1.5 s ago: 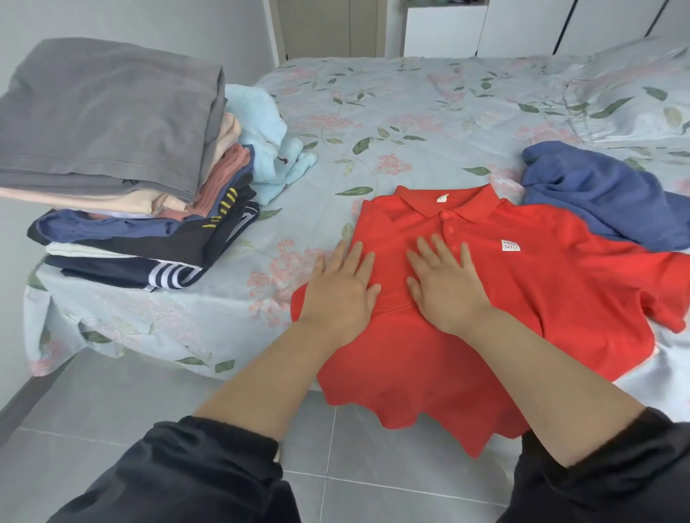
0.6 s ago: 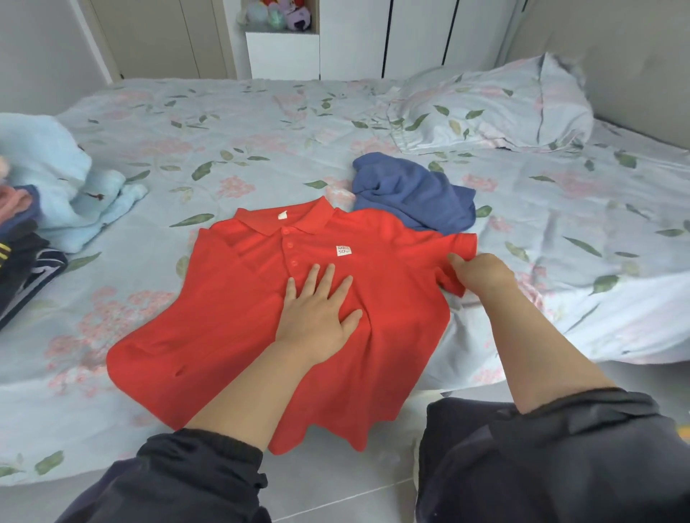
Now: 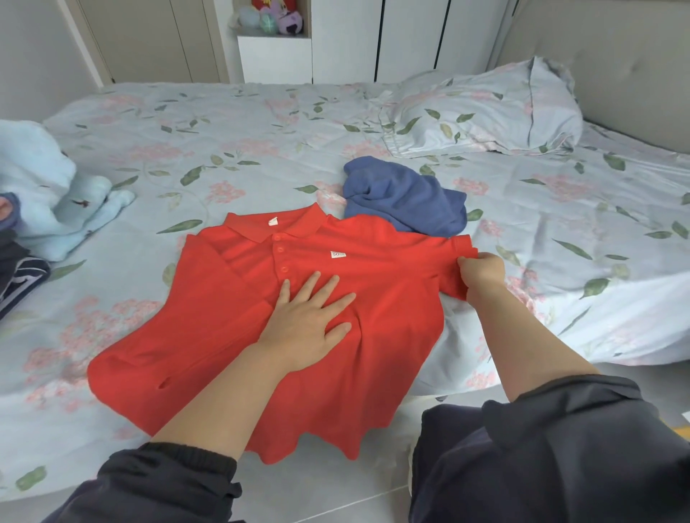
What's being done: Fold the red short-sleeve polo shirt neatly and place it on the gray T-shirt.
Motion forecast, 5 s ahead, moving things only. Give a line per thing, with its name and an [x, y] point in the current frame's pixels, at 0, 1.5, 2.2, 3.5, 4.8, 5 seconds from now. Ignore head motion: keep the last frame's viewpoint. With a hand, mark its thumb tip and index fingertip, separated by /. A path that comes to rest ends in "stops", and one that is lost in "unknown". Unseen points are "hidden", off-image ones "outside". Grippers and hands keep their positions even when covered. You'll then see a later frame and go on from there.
red polo shirt: [275, 313] [283, 333] [284, 328] [288, 322] [277, 341] [276, 342]
left hand: [349, 322]/[354, 288] [285, 308]/[268, 268] [286, 273]/[293, 253] [206, 246]/[201, 241] [184, 282]/[174, 276] [215, 290]/[191, 274]
right hand: [461, 264]/[461, 265] [365, 286]/[340, 257] [350, 290]/[364, 266] [318, 230]/[326, 232] [366, 263]/[366, 281] [330, 275]/[345, 302]

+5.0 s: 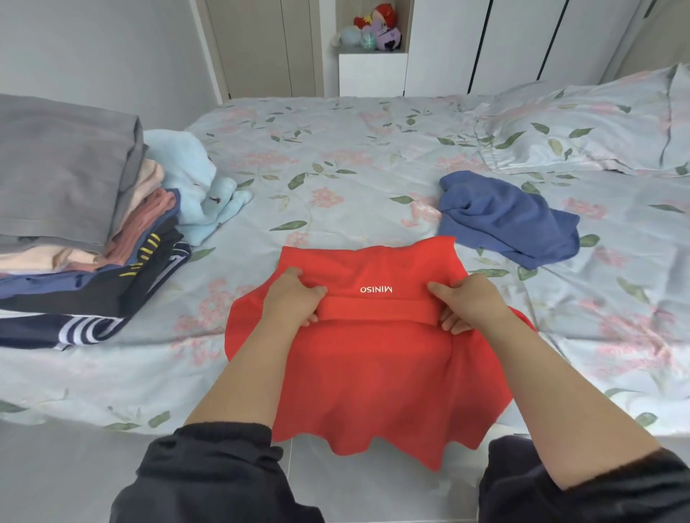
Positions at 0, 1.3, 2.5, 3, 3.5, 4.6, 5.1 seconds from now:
red polo shirt: [372, 343] [378, 339] [381, 343] [385, 342] [378, 263] [381, 241] [377, 231]
left hand: [320, 286]/[299, 269] [284, 259]/[261, 227] [332, 284]/[336, 243] [313, 268]/[307, 252] [276, 116]/[267, 82] [276, 107]/[284, 100] [290, 168]/[295, 157]
right hand: [429, 286]/[441, 315] [461, 260]/[460, 264] [418, 289]/[414, 243] [440, 268]/[449, 247] [505, 63]/[486, 51] [451, 91]/[445, 77] [457, 150]/[447, 140]

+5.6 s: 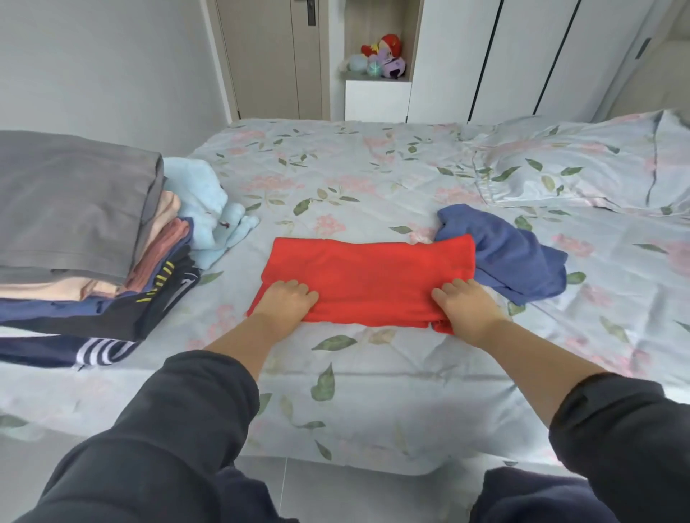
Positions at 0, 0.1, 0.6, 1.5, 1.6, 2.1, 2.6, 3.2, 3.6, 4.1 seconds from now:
red polo shirt: [367, 283] [368, 283] [368, 282] [377, 275] [386, 278] [387, 346] [383, 345] [388, 342] stops
left hand: [295, 299]/[309, 293] [292, 306]/[303, 294] [295, 316]/[306, 295] [251, 220]/[260, 196] [248, 197]/[260, 173] [303, 316]/[292, 287] [269, 297]/[263, 277] [266, 291]/[258, 267] [339, 298]/[337, 278] [344, 291]/[343, 265]
right hand: [434, 320]/[439, 300] [435, 319]/[444, 303] [439, 324]/[448, 310] [510, 248]/[500, 239] [530, 233]/[526, 220] [474, 319]/[491, 305] [502, 310]/[501, 310] [524, 314]/[530, 307] [432, 297]/[431, 281] [432, 288]/[434, 270]

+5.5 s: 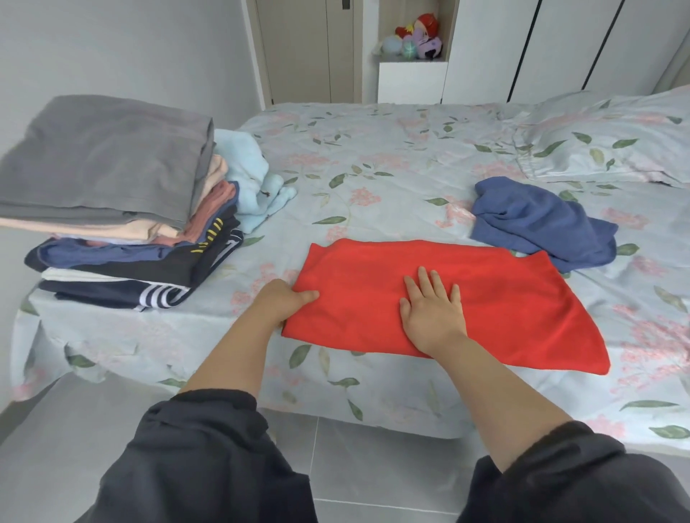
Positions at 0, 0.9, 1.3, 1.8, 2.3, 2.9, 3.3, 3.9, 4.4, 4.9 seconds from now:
red polo shirt: [431, 302] [480, 304] [475, 308] [505, 297] [513, 304] [416, 305] [420, 301] [415, 301] [410, 301] [404, 300]
left hand: [319, 292]/[302, 300] [469, 289]/[481, 279] [431, 291]/[412, 260] [461, 279]/[439, 245] [480, 286]/[458, 283] [424, 283]/[417, 254] [424, 291]/[419, 261] [425, 292]/[418, 260] [412, 283]/[411, 254] [349, 251]/[341, 267]
right hand: [403, 295]/[407, 272] [521, 266]/[492, 279] [460, 278]/[461, 285] [558, 269]/[551, 260] [551, 289]/[564, 299] [492, 287]/[495, 306] [508, 284]/[512, 296] [457, 282]/[463, 288] [468, 282]/[474, 261] [453, 260]/[471, 244]

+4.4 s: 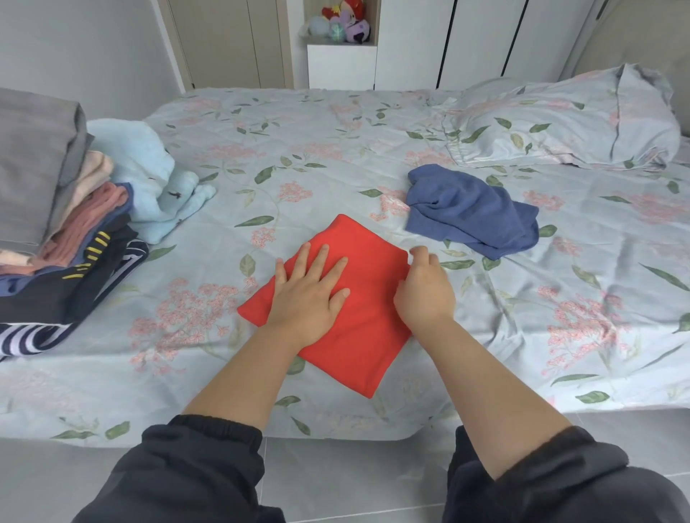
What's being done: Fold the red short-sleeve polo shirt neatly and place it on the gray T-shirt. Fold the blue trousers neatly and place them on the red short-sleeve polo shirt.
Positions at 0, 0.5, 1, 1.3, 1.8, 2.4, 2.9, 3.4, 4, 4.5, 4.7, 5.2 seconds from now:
red polo shirt: [345, 307] [345, 307] [360, 319] [371, 314] [362, 300] [310, 261] [144, 63] [54, 193] outside stops
left hand: [346, 287]/[343, 254] [274, 256]/[269, 274] [280, 261]/[276, 286] [277, 261]/[271, 279] [341, 288]/[329, 245] [212, 216]/[209, 190] outside outside [49, 142]/[43, 97] [337, 271]/[332, 244] [337, 278]/[332, 253] [338, 275]/[331, 251]
right hand: [404, 280]/[409, 257] [388, 257]/[405, 238] [353, 215]/[356, 230] [352, 216]/[370, 232] [369, 255]/[367, 247] [266, 195]/[265, 156] outside outside [114, 163]/[127, 120] [405, 270]/[417, 235] [435, 268]/[445, 237] [450, 236]/[448, 233]

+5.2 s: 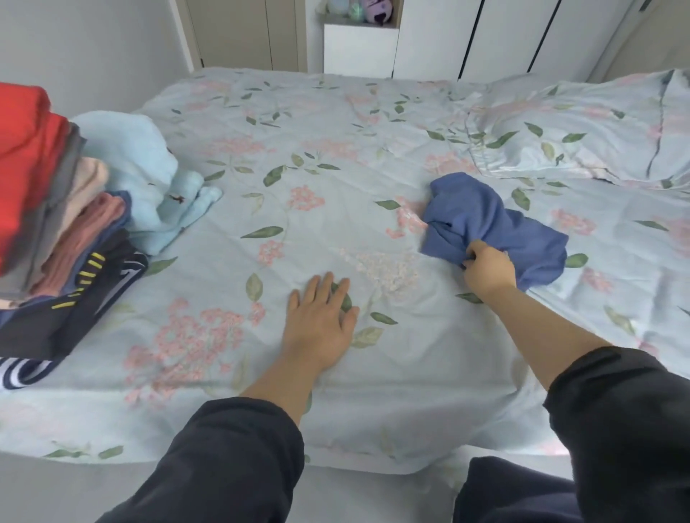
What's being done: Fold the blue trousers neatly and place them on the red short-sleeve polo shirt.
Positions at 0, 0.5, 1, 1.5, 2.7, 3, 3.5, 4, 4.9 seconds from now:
blue trousers: [491, 230] [410, 310] [417, 321] [443, 256] [399, 409] [403, 372] [494, 249] [638, 89] [619, 270]
left hand: [350, 304]/[343, 274] [357, 280]/[325, 241] [355, 184]/[357, 196] [367, 238]/[344, 166] [353, 238]/[360, 247] [423, 143]/[398, 80] outside unknown
right hand: [472, 263]/[470, 259] [412, 256]/[414, 266] [490, 127]/[516, 164] [568, 62]/[539, 55] [388, 229]/[382, 247] outside/[448, 29] unknown

